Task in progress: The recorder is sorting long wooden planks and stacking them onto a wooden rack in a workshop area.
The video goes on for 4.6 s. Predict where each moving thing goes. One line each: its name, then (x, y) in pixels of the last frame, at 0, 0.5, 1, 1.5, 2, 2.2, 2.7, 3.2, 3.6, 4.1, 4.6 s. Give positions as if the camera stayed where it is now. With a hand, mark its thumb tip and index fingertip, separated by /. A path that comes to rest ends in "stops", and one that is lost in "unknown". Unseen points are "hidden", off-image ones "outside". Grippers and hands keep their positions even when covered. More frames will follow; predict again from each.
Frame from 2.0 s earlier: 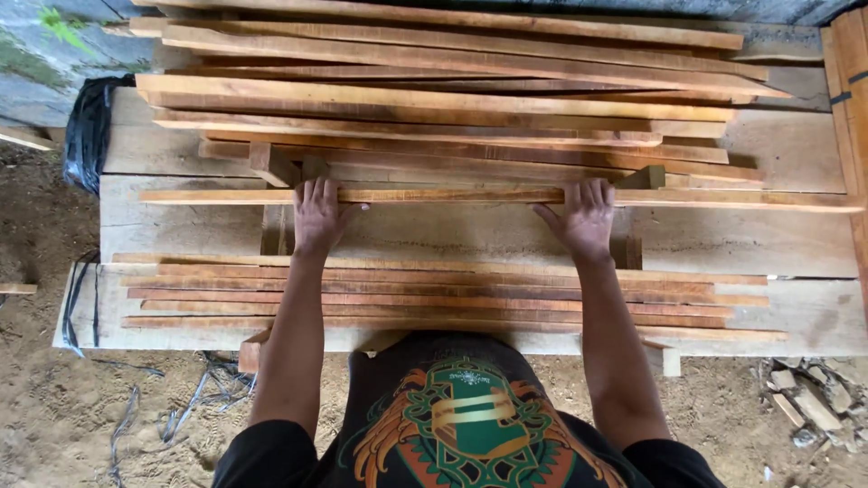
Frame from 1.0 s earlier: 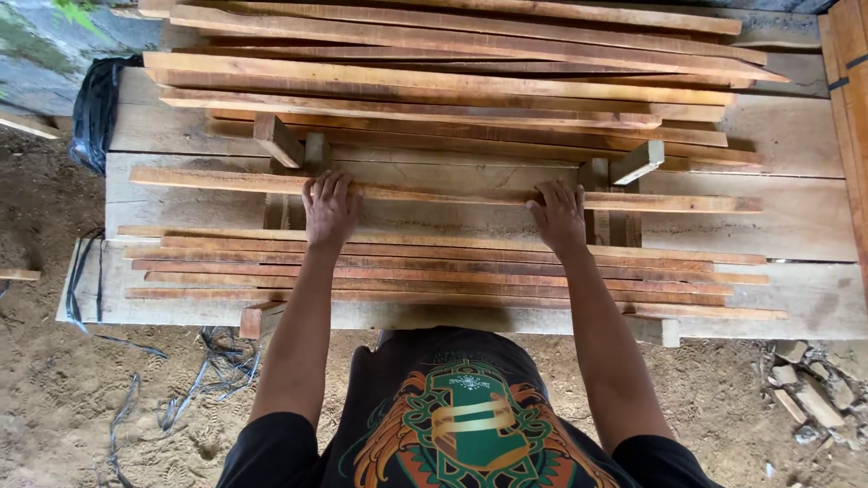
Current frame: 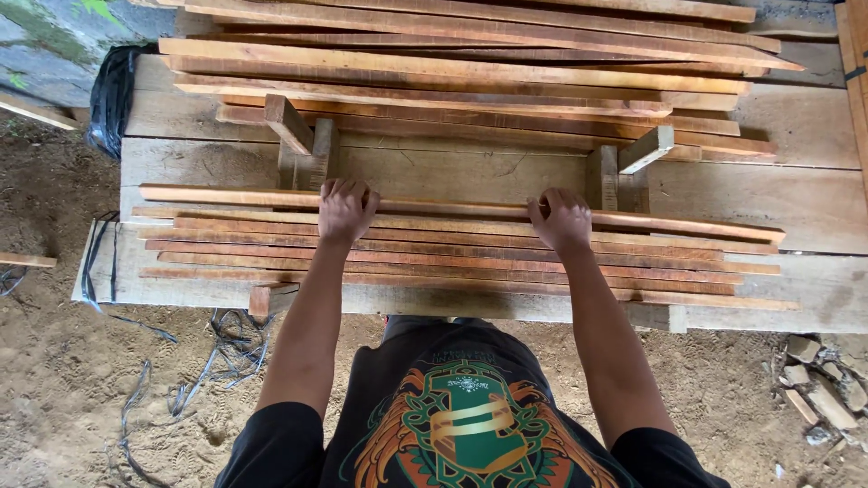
long pale golden wooden plank: (453, 66) (453, 66) (453, 66) (453, 66) (444, 87) (452, 78) (448, 116) (447, 174) (454, 176) (452, 181) (451, 187)
left hand: (372, 191)/(365, 196) (371, 192)/(362, 198) (375, 187)/(360, 206) (367, 97)/(366, 81) (378, 108)/(370, 88) (376, 106)/(368, 80) (363, 142)/(354, 116) (379, 185)/(372, 166) (380, 166)/(377, 161) (388, 187)/(379, 168) (385, 183)/(382, 180)
right hand: (531, 200)/(545, 204) (533, 203)/(545, 212) (526, 192)/(539, 204) (536, 108)/(538, 92) (529, 115)/(539, 93) (536, 104)/(555, 81) (560, 136)/(580, 117) (529, 190)/(539, 174) (542, 179)/(547, 171) (540, 189)/(553, 172) (543, 188)/(553, 190)

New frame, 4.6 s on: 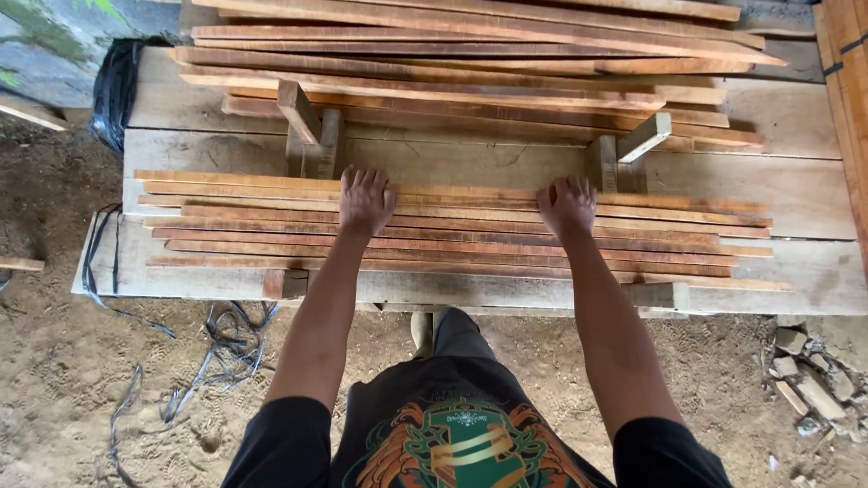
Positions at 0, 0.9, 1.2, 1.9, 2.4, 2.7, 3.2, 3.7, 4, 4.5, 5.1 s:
long orange-brown wooden plank: (457, 202) (457, 202) (457, 202) (457, 202) (457, 202) (457, 202) (457, 202) (457, 202) (462, 196) (461, 194) (459, 177)
long pale golden wooden plank: (454, 191) (445, 190) (443, 192) (450, 189) (450, 179) (449, 181) (457, 159) (463, 145) stops
left hand: (387, 187)/(383, 185) (390, 195)/(379, 176) (391, 196)/(379, 177) (393, 195)/(386, 187) (394, 196)/(388, 179) (393, 185)/(387, 178) (380, 169)/(386, 150) (383, 165)/(382, 145) (410, 201)/(409, 192) (408, 195)/(407, 184) (404, 169)/(391, 170)
right hand: (544, 192)/(554, 194) (509, 224)/(534, 187) (505, 238)/(526, 188) (517, 220)/(530, 193) (520, 210)/(532, 184) (522, 200)/(530, 178) (532, 167)/(541, 158) (537, 177)/(549, 156) (504, 202)/(520, 196) (509, 203)/(523, 190) (524, 194)/(532, 172)

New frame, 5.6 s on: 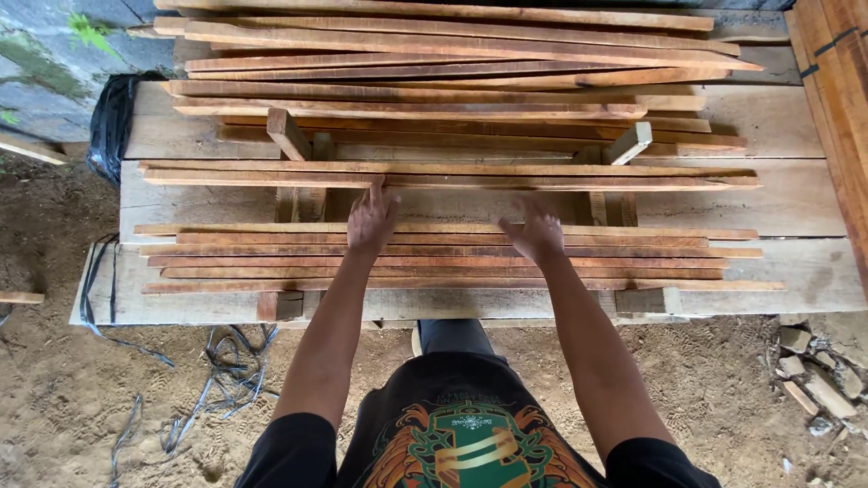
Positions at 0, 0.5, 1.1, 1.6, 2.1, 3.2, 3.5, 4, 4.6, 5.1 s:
long light tan wooden plank: (446, 229) (448, 218) (447, 211) (447, 191) stops
shorter brown wooden plank: (443, 240) (443, 240) (443, 240) (443, 240) (441, 229) (446, 197) stops
long brown plank with pale ends: (450, 251) (450, 251) (450, 251) (450, 251) (450, 251) (450, 251) (450, 251) (456, 233) (453, 221) (454, 213)
left hand: (393, 202)/(379, 176) (406, 216)/(404, 208) (399, 211)/(394, 199) (394, 210)/(383, 183) (410, 228)/(407, 216) (401, 220)/(391, 191) (402, 217)/(394, 196) (419, 228)/(412, 220) (407, 222)/(402, 211) (406, 223)/(400, 223)
right hand: (503, 222)/(511, 197) (495, 221)/(508, 206) (498, 205)/(514, 199) (515, 209)/(530, 183) (485, 228)/(502, 220) (506, 215)/(518, 197) (484, 247)/(496, 232) (479, 238)/(495, 221) (484, 222)/(508, 209) (498, 223)/(509, 216)

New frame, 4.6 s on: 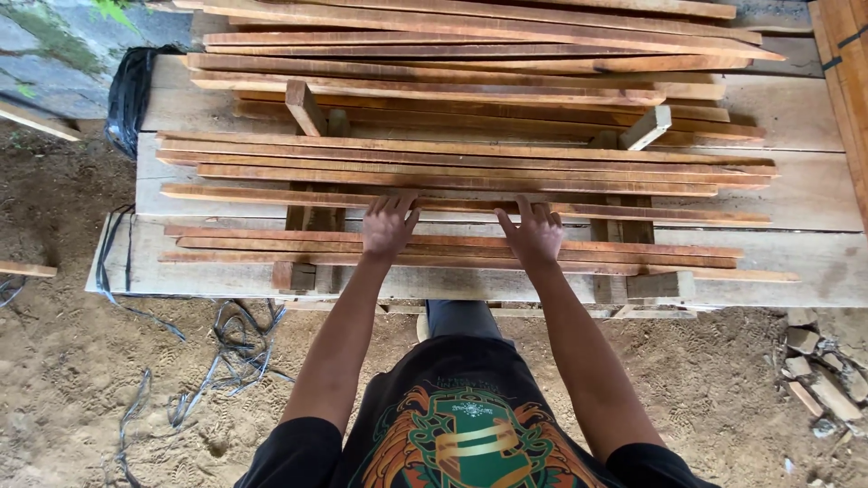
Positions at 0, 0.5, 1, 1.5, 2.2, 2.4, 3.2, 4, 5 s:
reddish wooden plank: (453, 241) (453, 241) (453, 241) (453, 241) (454, 229) (452, 226) (457, 216) (458, 201) (452, 199)
left hand: (418, 209)/(413, 197) (416, 209)/(411, 209) (420, 216)/(403, 224) (419, 205)/(411, 203) (430, 227)/(424, 219) (433, 230)/(425, 217) (429, 219)/(416, 211) (429, 216)/(417, 212) (430, 234)/(421, 221)
right hand: (494, 211)/(518, 198) (507, 213)/(519, 206) (509, 212)/(518, 203) (498, 219)/(512, 196) (490, 243)/(500, 222) (486, 229)/(497, 219) (493, 221)/(515, 211) (500, 222)/(514, 215) (480, 245)/(493, 229)

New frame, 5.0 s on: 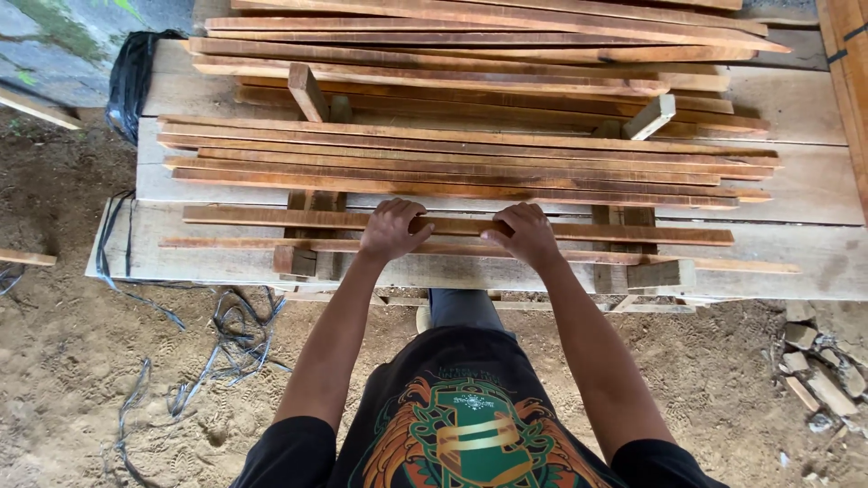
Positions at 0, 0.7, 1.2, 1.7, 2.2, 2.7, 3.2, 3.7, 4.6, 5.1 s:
reddish wooden plank: (456, 187) (456, 187) (456, 187) (456, 187) (456, 187) (456, 187) (456, 187) (456, 187) (445, 191) (449, 207)
shorter orange wooden plank: (458, 226) (460, 206) (456, 199) (456, 199) (456, 199) (456, 199) (456, 199) (452, 205) (453, 235) (453, 235)
long tapered wooden plank: (479, 251) (479, 251) (478, 244) (468, 234) (469, 211) (471, 208) (468, 249) stops
left hand: (431, 224)/(421, 212) (417, 213)/(416, 203) (416, 242)/(410, 232) (386, 235)/(394, 224) (387, 210)/(379, 197) (376, 211)/(379, 193) (380, 239)/(372, 233) (376, 209)/(374, 193) (367, 203)/(362, 177) (377, 204)/(369, 195)
right hand: (482, 237)/(495, 220) (498, 213)/(512, 202) (484, 246)/(503, 243) (505, 243)/(507, 231) (522, 220)/(546, 207) (541, 217)/(550, 206) (540, 245)/(549, 238) (541, 223)/(552, 209) (536, 212)/(548, 191) (535, 217)/(544, 205)

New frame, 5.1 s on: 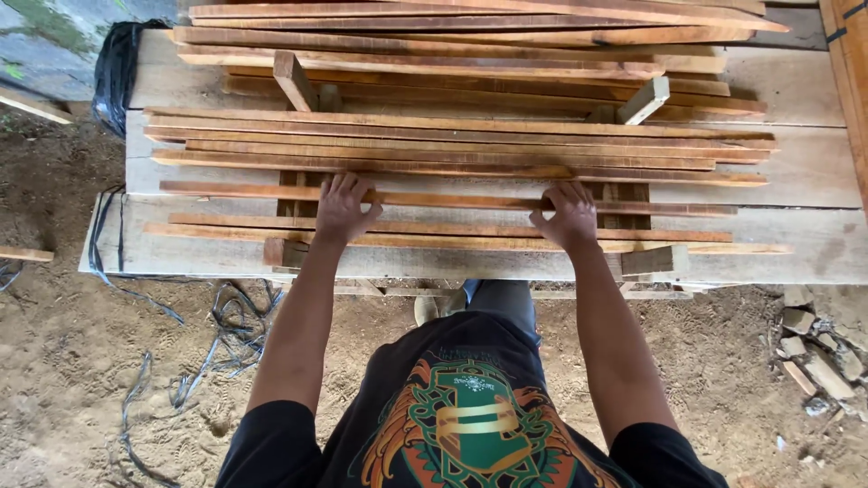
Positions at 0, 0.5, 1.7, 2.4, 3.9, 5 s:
long light tan wooden plank: (457, 146) (457, 146) (457, 146) (457, 146) (464, 171) (456, 199)
shorter brown wooden plank: (452, 157) (452, 157) (452, 157) (453, 158) (453, 205) (453, 205)
long brown plank with pale ends: (458, 169) (467, 168) (463, 194) (462, 207) stops
left hand: (377, 200)/(369, 190) (371, 179)/(362, 191) (371, 179)/(365, 195) (381, 177)/(364, 153) (383, 175)/(373, 165) (359, 149)/(360, 134)
right hand: (535, 211)/(544, 198) (551, 190)/(562, 180) (548, 190)/(556, 202) (543, 182)/(560, 160) (542, 183)/(550, 171) (569, 161)/(577, 149)

